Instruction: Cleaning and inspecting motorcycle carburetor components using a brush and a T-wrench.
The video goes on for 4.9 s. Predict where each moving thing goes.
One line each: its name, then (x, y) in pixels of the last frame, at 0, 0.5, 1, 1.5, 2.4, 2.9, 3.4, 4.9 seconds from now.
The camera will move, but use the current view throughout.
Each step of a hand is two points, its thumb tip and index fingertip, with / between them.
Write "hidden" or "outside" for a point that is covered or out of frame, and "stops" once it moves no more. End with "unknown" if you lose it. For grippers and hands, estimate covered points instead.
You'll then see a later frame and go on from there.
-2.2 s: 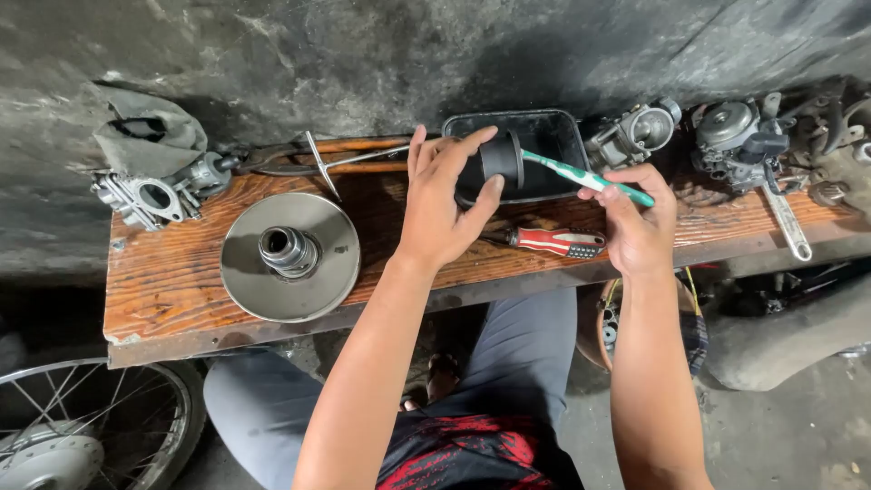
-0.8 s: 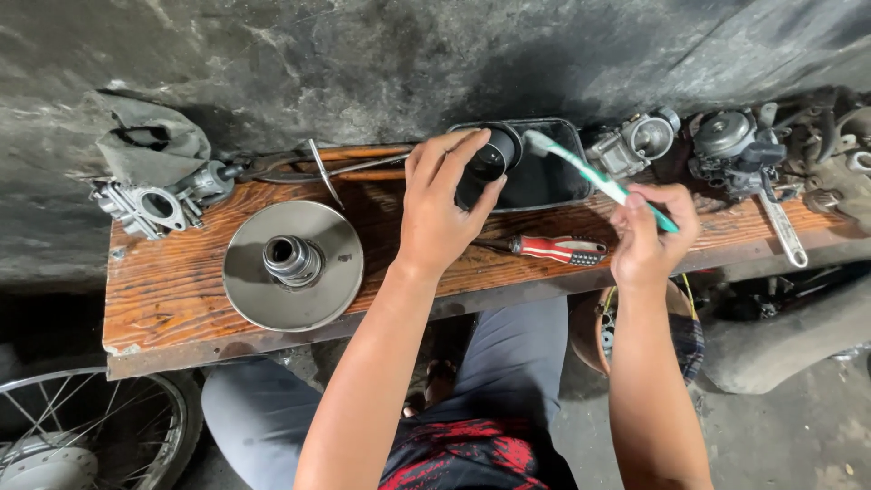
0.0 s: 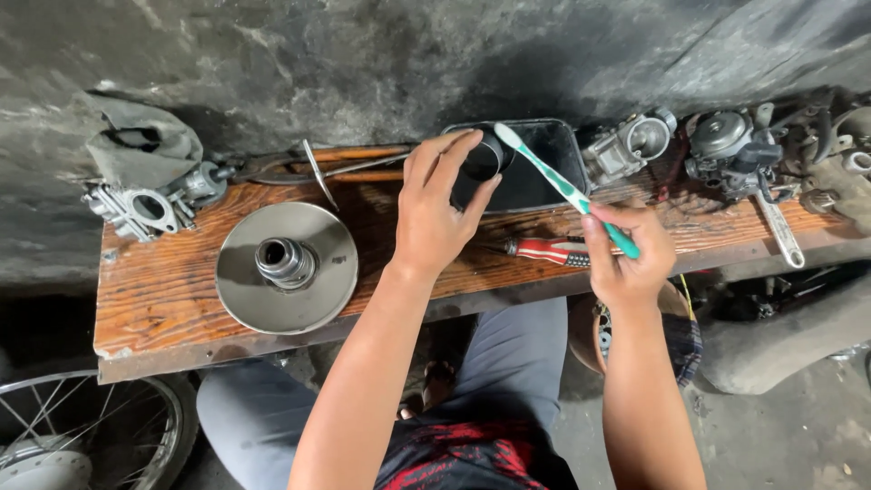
green and white toothbrush: (566, 189) (601, 183) (598, 198) (553, 194) (546, 210) (537, 200) (579, 175) (584, 175)
left hand: (496, 174)/(482, 135) (486, 173)/(492, 145) (496, 175)/(500, 151) (489, 170)/(498, 155) (487, 173)/(481, 156) (484, 176)/(489, 169) (487, 178)/(473, 144) (479, 171)/(469, 134)
right hand: (589, 217)/(597, 212) (626, 198)/(630, 196) (639, 230)/(643, 222) (576, 225)/(580, 219) (562, 241)/(566, 236) (556, 228)/(557, 225) (606, 182)/(604, 177) (632, 197)/(622, 187)

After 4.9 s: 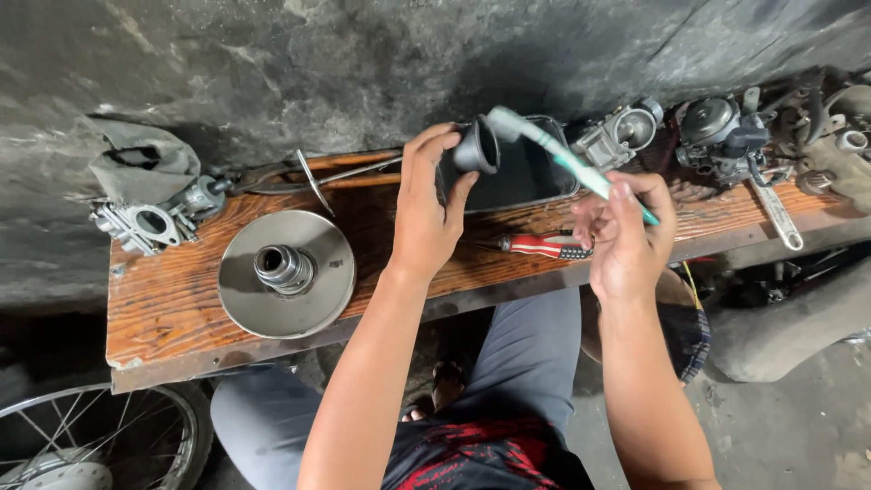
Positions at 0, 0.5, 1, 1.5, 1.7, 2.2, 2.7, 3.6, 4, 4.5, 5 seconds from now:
black flanged metal sleeve: (475, 147) (474, 147) (472, 149) (466, 154) (460, 155) (444, 177) (275, 200) (57, 279) (74, 309) (192, 325) (182, 289)
green and white toothbrush: (574, 166) (561, 167) (571, 174) (558, 172) (552, 172) (547, 171) (479, 178) (490, 181) stops
gray cloth rag: (143, 162) (143, 162) (143, 162) (143, 162) (143, 162) (143, 162) (143, 162) (77, 123) (199, 166) (263, 224) (381, 214)
left hand: (471, 168)/(458, 132) (471, 169)/(445, 118) (479, 170)/(458, 127) (476, 176)/(432, 139) (466, 174)/(439, 138) (454, 200)/(426, 163) (311, 230)/(238, 214) (98, 302)/(23, 293) (93, 347)/(37, 313) (109, 303)/(221, 290) (93, 280)/(184, 309)
right hand: (626, 185)/(616, 176) (596, 182)/(593, 176) (597, 181)/(623, 140) (601, 177)/(616, 157) (614, 176)/(620, 161) (612, 187)/(609, 170) (505, 204)/(509, 183) outside (112, 250)/(109, 241) (175, 301)/(124, 272) (334, 198)/(302, 201)

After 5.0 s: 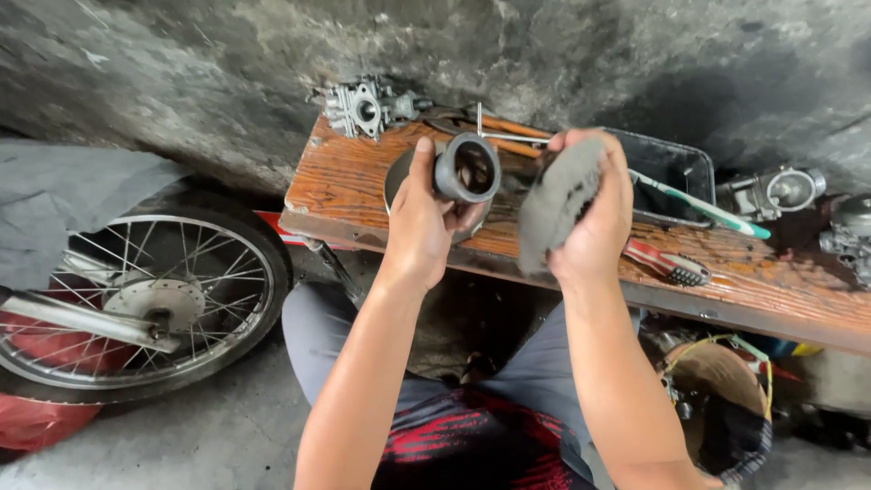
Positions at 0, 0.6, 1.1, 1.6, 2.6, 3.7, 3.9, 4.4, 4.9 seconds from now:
black flanged metal sleeve: (467, 169) (490, 195) (524, 185) (561, 185) (508, 192) (505, 191) (504, 195) (512, 197) (519, 199)
gray cloth rag: (558, 201) (518, 220) (511, 241) (518, 236) (584, 204) (539, 204) (554, 208) (557, 194) (559, 203)
left hand: (418, 134)/(460, 183) (467, 160)/(508, 146) (519, 204)/(523, 172) (535, 258)/(486, 228) (536, 225)/(502, 162) (500, 220)/(483, 169) (501, 221)/(489, 168) (508, 222)/(509, 165) (517, 223)/(515, 169)
right hand: (600, 155)/(573, 147) (489, 231)/(497, 202) (541, 211)/(531, 193) (556, 206)/(559, 177) (624, 216)/(600, 171) (556, 204)/(552, 191) (538, 202)/(552, 176) (539, 185)/(535, 178) (539, 186)/(541, 172)

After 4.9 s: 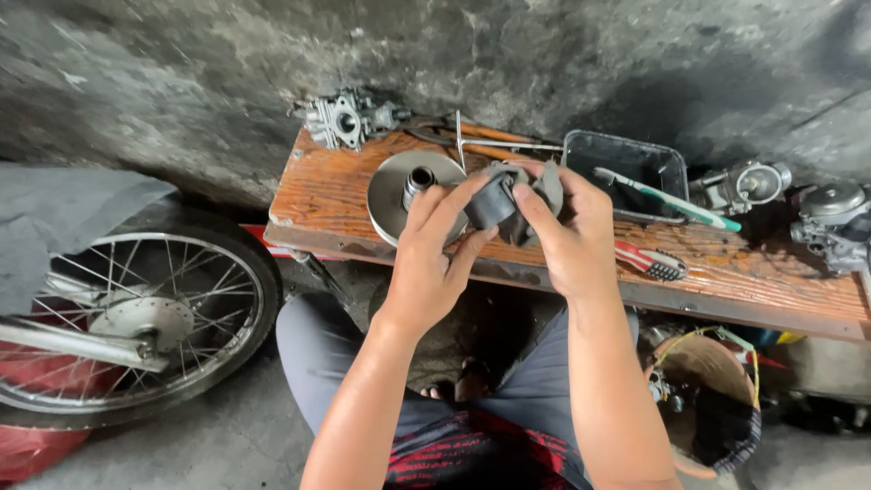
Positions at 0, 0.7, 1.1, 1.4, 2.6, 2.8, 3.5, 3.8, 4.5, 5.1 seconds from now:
black flanged metal sleeve: (490, 201) (490, 215) (493, 210) (484, 214) (491, 213) (485, 210) (477, 213) (474, 215) (475, 207) (448, 192)
gray cloth rag: (533, 201) (527, 209) (531, 203) (517, 210) (524, 204) (512, 204) (509, 203) (504, 204) (479, 197) (490, 217)
left hand: (490, 224)/(484, 173) (496, 233)/(495, 182) (493, 234)/(487, 179) (498, 232)/(481, 178) (500, 231)/(487, 177) (496, 229)/(482, 176) (494, 227)/(482, 176) (489, 222)/(477, 170) (440, 205)/(437, 149) (422, 199)/(411, 155)
right hand: (508, 187)/(510, 174) (505, 201)/(511, 184) (504, 193)/(514, 195) (484, 209)/(491, 200) (507, 201)/(510, 187) (491, 203)/(497, 191) (493, 205)/(501, 195) (490, 202)/(500, 189) (481, 199)/(477, 183) (467, 236)/(463, 248)

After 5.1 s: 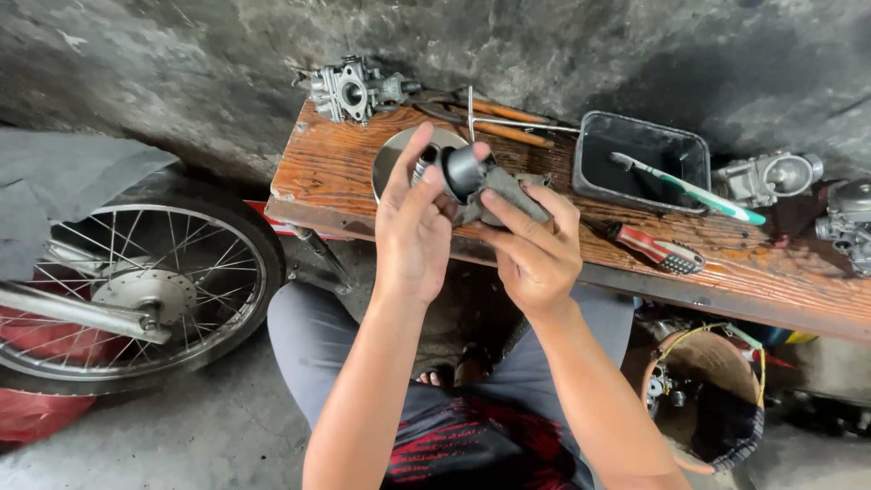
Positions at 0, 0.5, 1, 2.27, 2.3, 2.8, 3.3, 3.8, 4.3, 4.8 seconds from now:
black flanged metal sleeve: (464, 170) (457, 188) (423, 190) (412, 210) (424, 217) (424, 205) (473, 160) (478, 158) (430, 157) (432, 156)
gray cloth rag: (506, 199) (483, 177) (463, 213) (485, 189) (490, 182) (422, 148) (417, 107) (360, 29) (358, 78) (358, 78)
left hand: (436, 175)/(427, 128) (448, 184)/(442, 140) (406, 179)/(416, 148) (452, 211)/(437, 192) (463, 224)/(449, 201) (463, 210)/(435, 165) (433, 147)/(433, 105) (376, 65)/(361, 8) (378, 87)/(376, 67) (430, 175)/(416, 142)
right hand: (481, 218)/(476, 231) (500, 204)/(493, 160) (459, 209)/(470, 191) (488, 191)/(510, 182) (494, 181)/(517, 174) (441, 239)/(442, 175) (470, 197)/(483, 134) (462, 189)/(498, 138) (413, 188)/(447, 134) (416, 183)/(424, 132)

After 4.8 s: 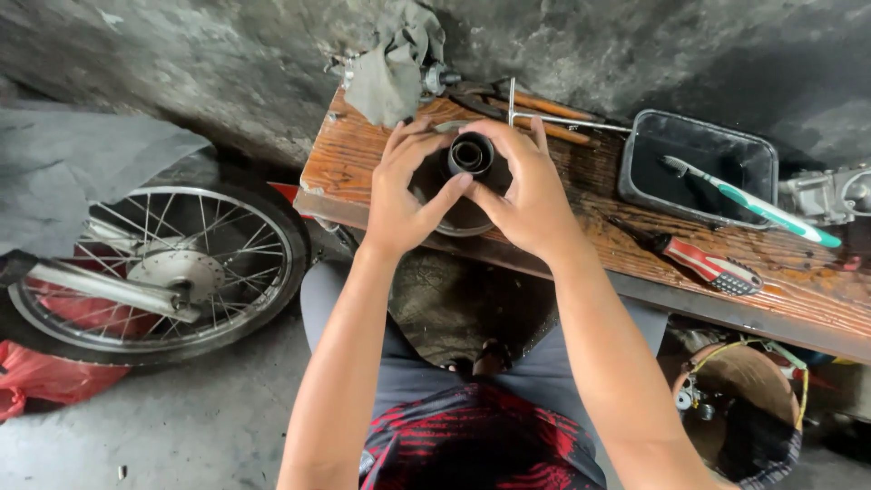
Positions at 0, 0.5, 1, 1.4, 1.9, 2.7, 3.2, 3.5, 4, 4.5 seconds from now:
black flanged metal sleeve: (471, 155) (469, 154) (472, 155) (485, 136) (471, 156) (470, 166) (465, 168) (469, 164) (474, 173) (480, 180)
left hand: (468, 175)/(455, 138) (451, 168)/(451, 127) (445, 164)/(452, 140) (433, 184)/(435, 114) (436, 174)/(454, 133) (448, 171)/(455, 149) (481, 184)/(450, 156) (487, 190)/(457, 147) (479, 177)/(467, 142) (460, 197)/(486, 155)
right hand: (452, 183)/(464, 129) (451, 181)/(461, 123) (456, 183)/(463, 131) (469, 158)/(492, 98) (455, 176)/(463, 123) (459, 194)/(474, 146) (466, 188)/(476, 151) (472, 193)/(488, 133) (462, 214)/(527, 122) (468, 217)/(530, 127)

